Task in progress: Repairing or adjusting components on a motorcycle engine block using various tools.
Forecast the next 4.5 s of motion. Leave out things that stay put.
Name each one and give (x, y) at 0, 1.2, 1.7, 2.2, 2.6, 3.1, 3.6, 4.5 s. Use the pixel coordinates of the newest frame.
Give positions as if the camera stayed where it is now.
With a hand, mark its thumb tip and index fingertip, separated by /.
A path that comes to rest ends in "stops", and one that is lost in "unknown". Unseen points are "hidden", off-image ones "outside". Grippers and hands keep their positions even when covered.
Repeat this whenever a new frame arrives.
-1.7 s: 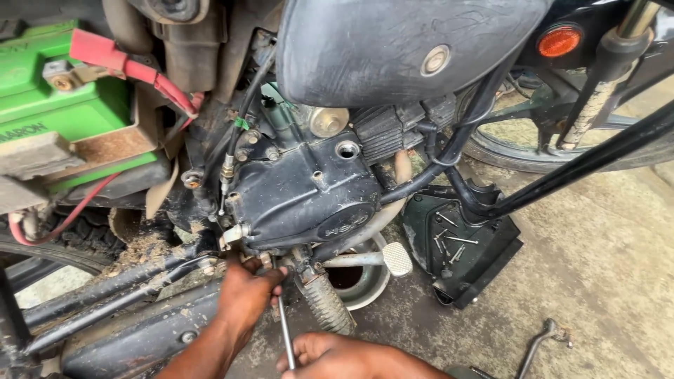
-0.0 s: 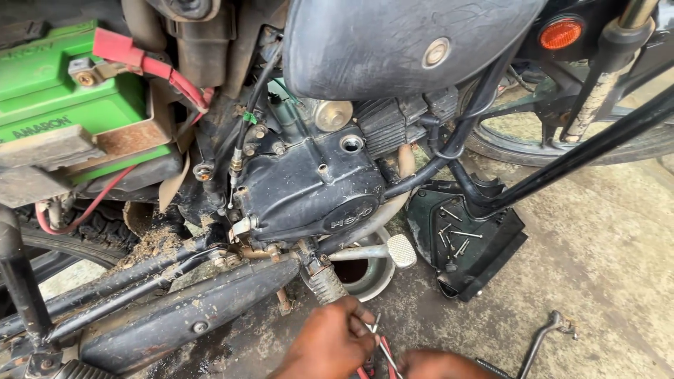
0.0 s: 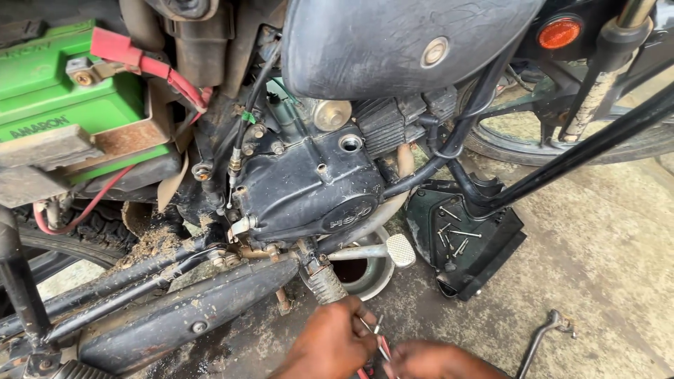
long metal screwdriver: (388, 358) (371, 336) stops
round metal oil bowl: (357, 270) (357, 270) (357, 270) (357, 270) (357, 270) (357, 270) (352, 257) (337, 265)
left hand: (371, 342)/(368, 323) (262, 186)/(247, 192) (253, 194)/(242, 210) (257, 194)/(239, 213) (259, 194)/(238, 213) (255, 203)/(237, 218) stops
right hand: (383, 355)/(388, 364) (336, 126)/(356, 139) (340, 132)/(341, 151) (351, 132)/(361, 142) (361, 132)/(360, 142) (425, 230)/(418, 229) (392, 270)/(394, 269) (405, 251)/(402, 245)

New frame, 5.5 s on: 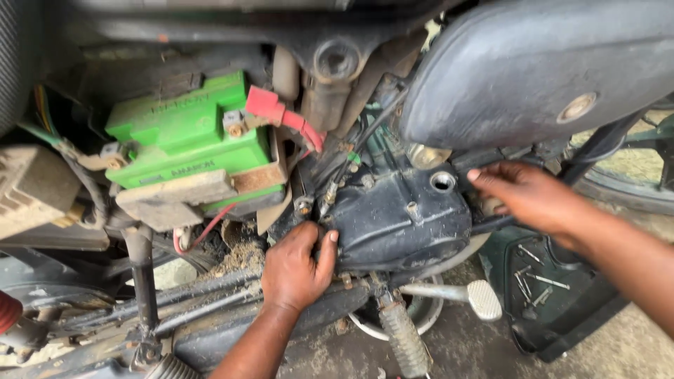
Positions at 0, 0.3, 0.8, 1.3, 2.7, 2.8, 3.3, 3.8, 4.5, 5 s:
right hand: (473, 177)/(475, 185) (446, 178)/(461, 191) (434, 178)/(434, 196) (434, 180)/(435, 192) (444, 171)/(444, 186) (448, 168)/(447, 187) (453, 174)/(459, 189) (454, 173)/(459, 188) (472, 199)/(470, 204) outside/(476, 372)

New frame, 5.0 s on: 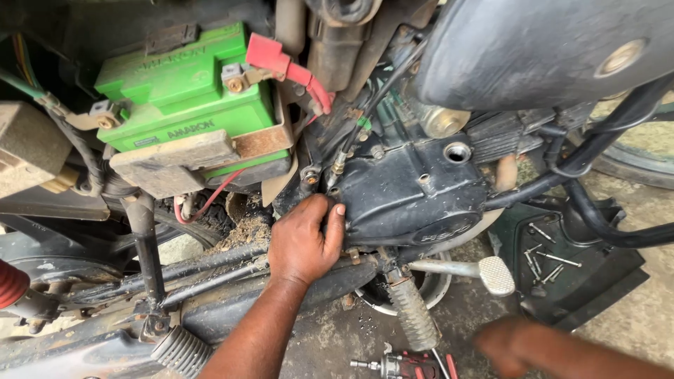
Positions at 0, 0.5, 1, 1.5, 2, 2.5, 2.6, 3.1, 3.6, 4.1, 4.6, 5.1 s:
round metal oil bowl: (402, 278) (402, 278) (402, 278) (402, 278) (404, 279) (410, 290) stops
left hand: (339, 206)/(326, 215) (336, 208)/(325, 217) (337, 209)/(326, 219) (339, 211)/(327, 220) (341, 210)/(328, 218) (341, 207)/(329, 215) (341, 206)/(327, 215) (342, 207)/(329, 217) (343, 212)/(329, 223) (340, 209)/(329, 220) (348, 216)/(334, 220) (350, 216)/(336, 220)
right hand: (507, 367)/(486, 349) (403, 370)/(405, 354) (427, 371)/(429, 353) (435, 326)/(431, 333) (424, 311)/(424, 319) (423, 326)/(421, 333) (431, 318)/(431, 329) (444, 324)/(449, 314) (489, 180)/(494, 189) (456, 149)/(463, 175) (457, 146)/(459, 170) (457, 153)/(465, 171)

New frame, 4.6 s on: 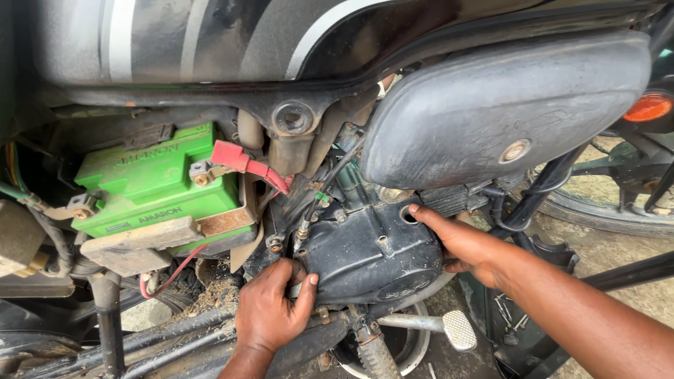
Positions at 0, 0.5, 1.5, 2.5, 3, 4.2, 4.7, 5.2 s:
right hand: (410, 207)/(418, 223) (411, 213)/(423, 225) (439, 215)/(455, 243) (438, 218)/(441, 245) (454, 264)/(463, 269) (456, 286)/(453, 273) (472, 274)/(447, 274) (470, 292)/(448, 272)

